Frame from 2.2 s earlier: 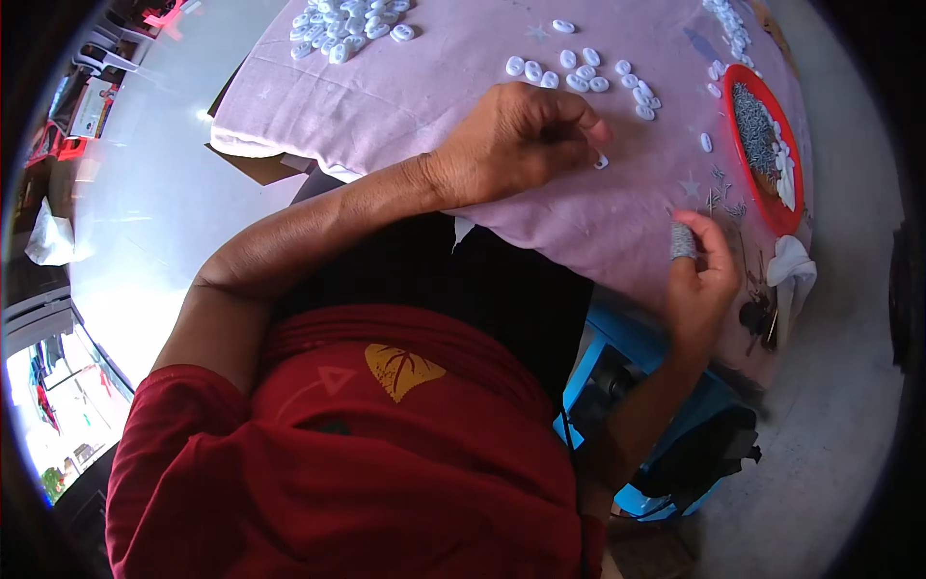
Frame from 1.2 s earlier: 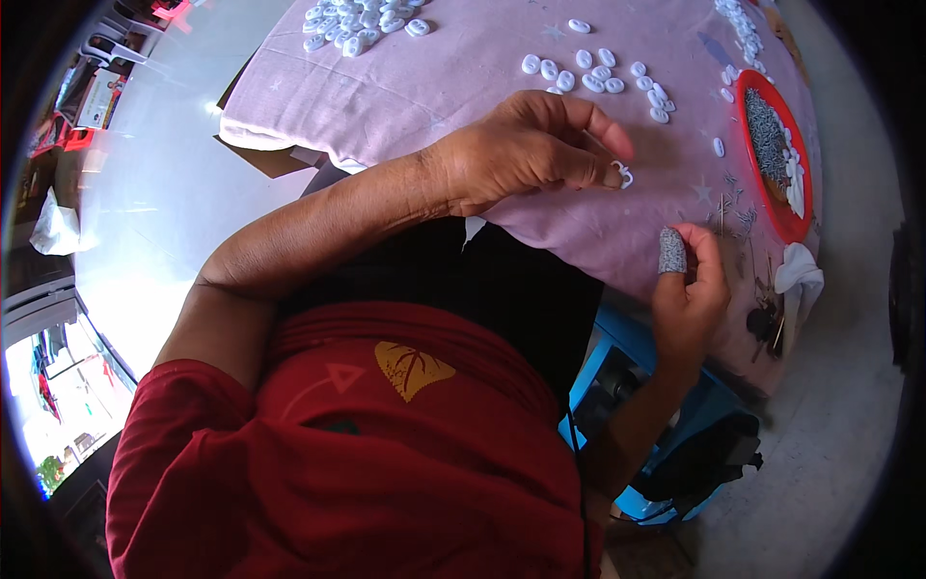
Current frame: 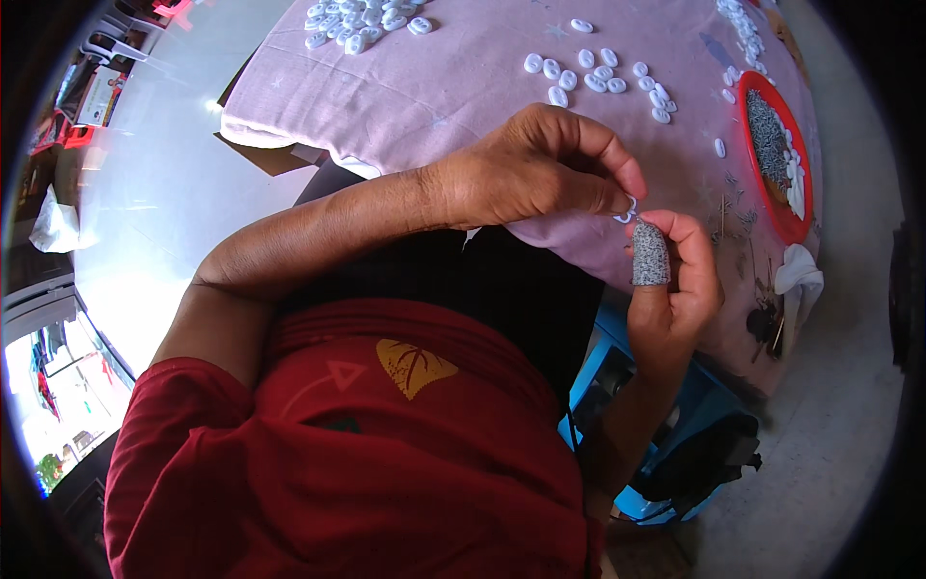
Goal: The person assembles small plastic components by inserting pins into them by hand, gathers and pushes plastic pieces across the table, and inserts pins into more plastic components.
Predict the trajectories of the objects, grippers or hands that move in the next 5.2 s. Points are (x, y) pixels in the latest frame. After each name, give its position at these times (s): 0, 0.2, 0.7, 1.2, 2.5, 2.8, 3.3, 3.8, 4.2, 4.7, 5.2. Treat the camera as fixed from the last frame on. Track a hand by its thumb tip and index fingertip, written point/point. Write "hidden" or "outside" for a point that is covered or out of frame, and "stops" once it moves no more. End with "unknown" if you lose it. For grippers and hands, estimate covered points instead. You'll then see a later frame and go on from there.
small white plastic insert: (627, 211) (628, 216) (618, 223) (627, 216) (627, 219) (623, 221) (614, 226) (608, 226) (610, 234) (614, 221) (603, 221)
small metal spring pin: (638, 217) (638, 218) (637, 219) (636, 220) (633, 220) (630, 221) (625, 221) (616, 223) (620, 227) (627, 222) (619, 214)
left hand: (618, 202)/(639, 198) (619, 205)/(638, 201) (613, 217)/(631, 210) (621, 214)/(630, 209) (621, 222)/(626, 215) (614, 221)/(621, 218) (615, 222)/(623, 218) (607, 221)/(616, 216) (610, 228)/(619, 223) (613, 212)/(622, 210) (608, 214)/(617, 209)
right hand: (647, 242)/(650, 220) (648, 241)/(650, 220) (639, 241)/(640, 223) (643, 239)/(651, 223) (639, 242)/(643, 228) (631, 242)/(632, 228) (633, 241)/(639, 226) (629, 249)/(631, 236) (630, 247)/(632, 236) (637, 240)/(639, 217) (624, 232)/(630, 217)

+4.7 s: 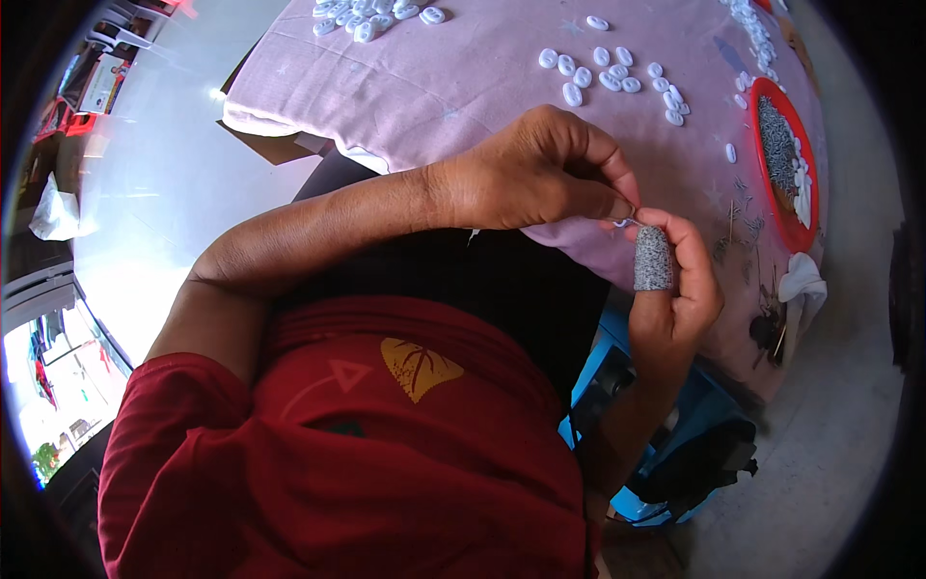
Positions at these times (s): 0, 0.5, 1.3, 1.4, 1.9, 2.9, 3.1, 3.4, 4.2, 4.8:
small white plastic insert: (624, 221) (612, 221) (606, 201) (605, 198) (606, 198) (607, 180) (608, 177) (613, 190) (615, 199) (617, 198)
small metal spring pin: (637, 223) (629, 214) (617, 201) (615, 199) (615, 199) (622, 181) (623, 179) (625, 191) (624, 200) hidden
white oval plastic shell: (674, 117) (674, 117) (674, 117) (674, 117) (668, 121) (658, 128) (662, 152) (646, 193) (640, 207) (634, 205)
left hand: (623, 213)/(632, 211) (617, 214)/(626, 210) (616, 194)/(622, 194) (611, 192)/(619, 190) (609, 189)/(618, 188) (607, 169)/(620, 166) (605, 168)/(621, 163) (607, 179)/(626, 173) (613, 188)/(625, 184) (614, 188)/(623, 184)
right hand: (646, 242)/(649, 218) (633, 233)/(639, 219) (634, 214)/(634, 199) (651, 197)/(646, 177) (672, 140)/(665, 104) (665, 142)/(673, 124) (664, 166)/(670, 151) (654, 215)/(655, 180) (642, 232)/(649, 190) (637, 231)/(644, 189)

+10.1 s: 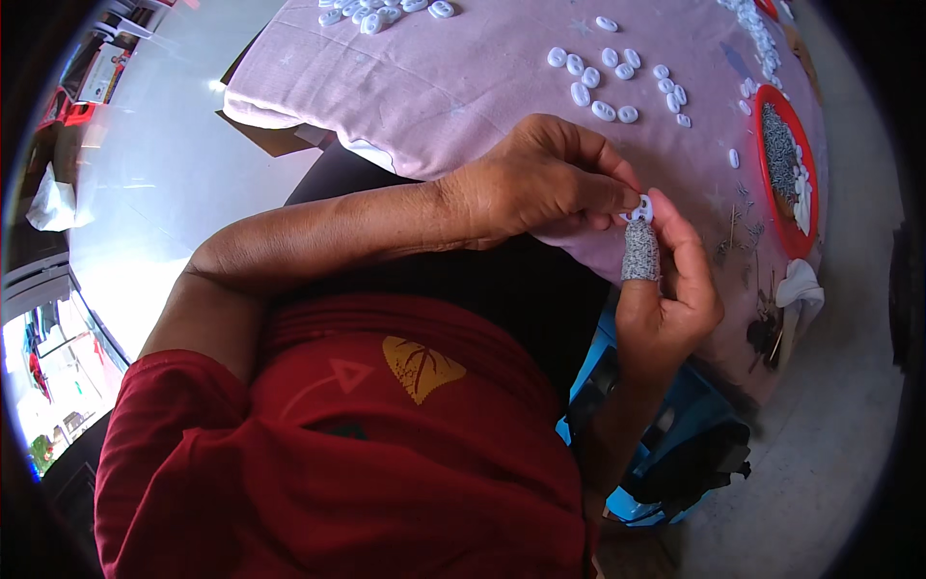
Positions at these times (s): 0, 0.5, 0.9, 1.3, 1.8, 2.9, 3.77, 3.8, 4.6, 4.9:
small white plastic insert: (629, 214) (640, 217) (639, 224) (639, 230) (645, 222) (642, 215) (639, 215) (639, 215) (639, 226) (639, 229)
white oval plastic shell: (642, 208) (650, 216) (647, 233) (652, 223) (686, 211) (666, 211) (655, 208) (655, 209) (656, 218) (652, 221)
left hand: (635, 203)/(635, 197) (645, 200)/(644, 200) (639, 217)/(639, 214) (633, 223)/(643, 214) (641, 215)/(646, 208) (640, 212)/(644, 201) (639, 207)/(643, 200) (639, 208)/(643, 201) (646, 206)/(641, 206) (640, 221)/(643, 213)
right hand: (641, 234)/(662, 191) (633, 234)/(661, 198) (630, 243)/(657, 204) (651, 251)/(668, 206) (688, 246)/(698, 200) (671, 245)/(681, 202) (656, 245)/(671, 203) (654, 244)/(671, 203) (635, 236)/(668, 211) (651, 250)/(672, 214)

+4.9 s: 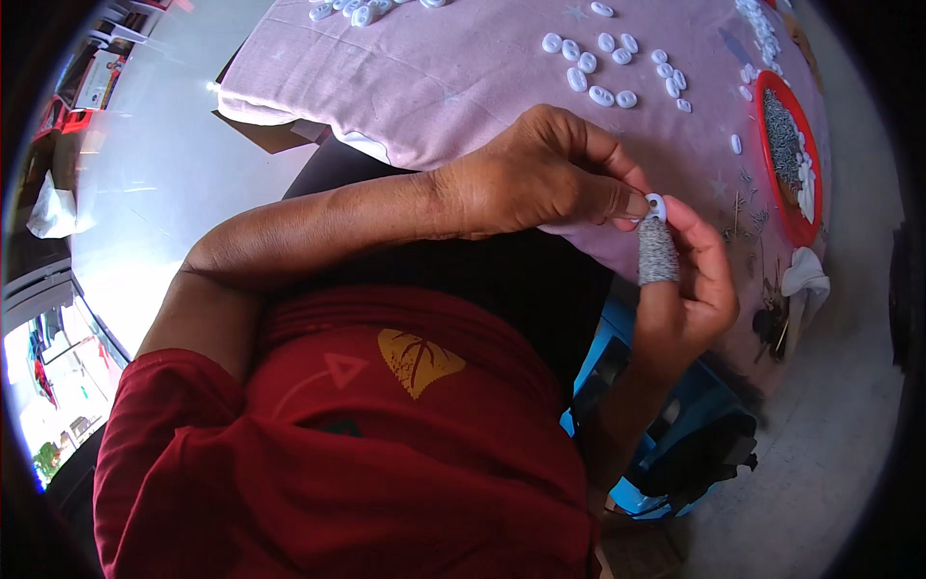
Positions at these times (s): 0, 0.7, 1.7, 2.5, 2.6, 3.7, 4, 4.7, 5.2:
small white plastic insert: (641, 216) (639, 198) (634, 213) (624, 165) (627, 171) (633, 191) (637, 196) (640, 193) (642, 204)
small metal spring pin: hidden (651, 203) hidden (639, 165) (641, 170) hidden hidden hidden hidden
white oval plastic shell: (654, 207) hidden (652, 185) (647, 184) (646, 189) (656, 191) (652, 191) (652, 186) (653, 198)
left hand: (642, 206)/(645, 199) (641, 184)/(645, 186) (638, 195)/(641, 201) (616, 151)/(630, 154) (623, 158)/(630, 161) (635, 186)/(637, 184) stops
right hand: (654, 237)/(675, 200) (666, 211)/(676, 180) (660, 221)/(666, 204) (661, 205)/(663, 179) (656, 206)/(660, 183) (659, 213)/(664, 188) (663, 217)/(660, 185) (657, 222)/(661, 186) (664, 237)/(660, 197)

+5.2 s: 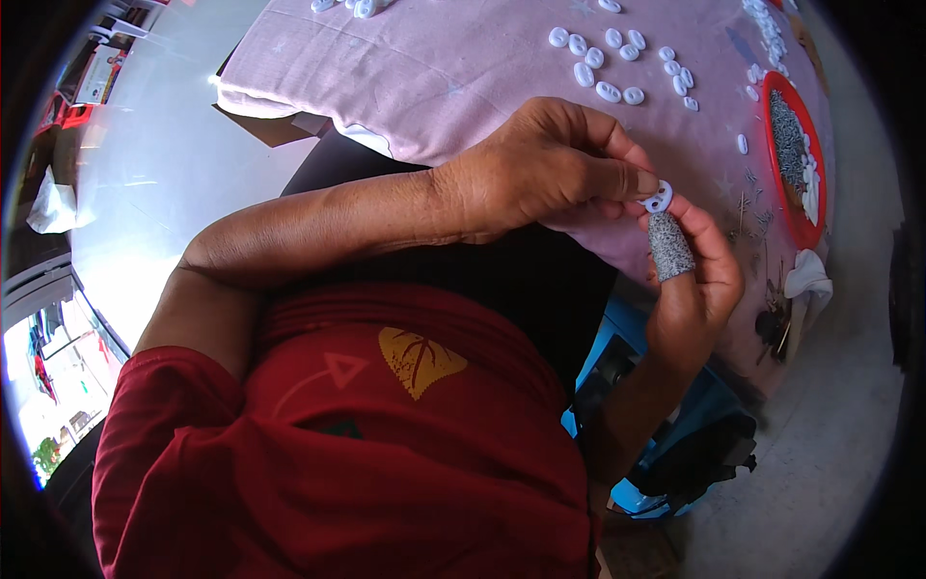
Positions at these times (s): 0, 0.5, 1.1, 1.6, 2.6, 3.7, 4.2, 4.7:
left hand: (646, 185)/(649, 183) (647, 191)/(659, 184) (648, 188)/(654, 185) (656, 198)/(660, 193) (657, 192)/(658, 191) (655, 188)/(657, 185) (652, 191)/(646, 194) (631, 216)/(632, 211)
right hand: (669, 236)/(666, 195) (681, 234)/(667, 208) (680, 231)/(672, 202) (672, 240)/(666, 212) (686, 234)/(676, 210) (655, 229)/(673, 189) (638, 221)/(672, 192) (637, 229)/(663, 192)

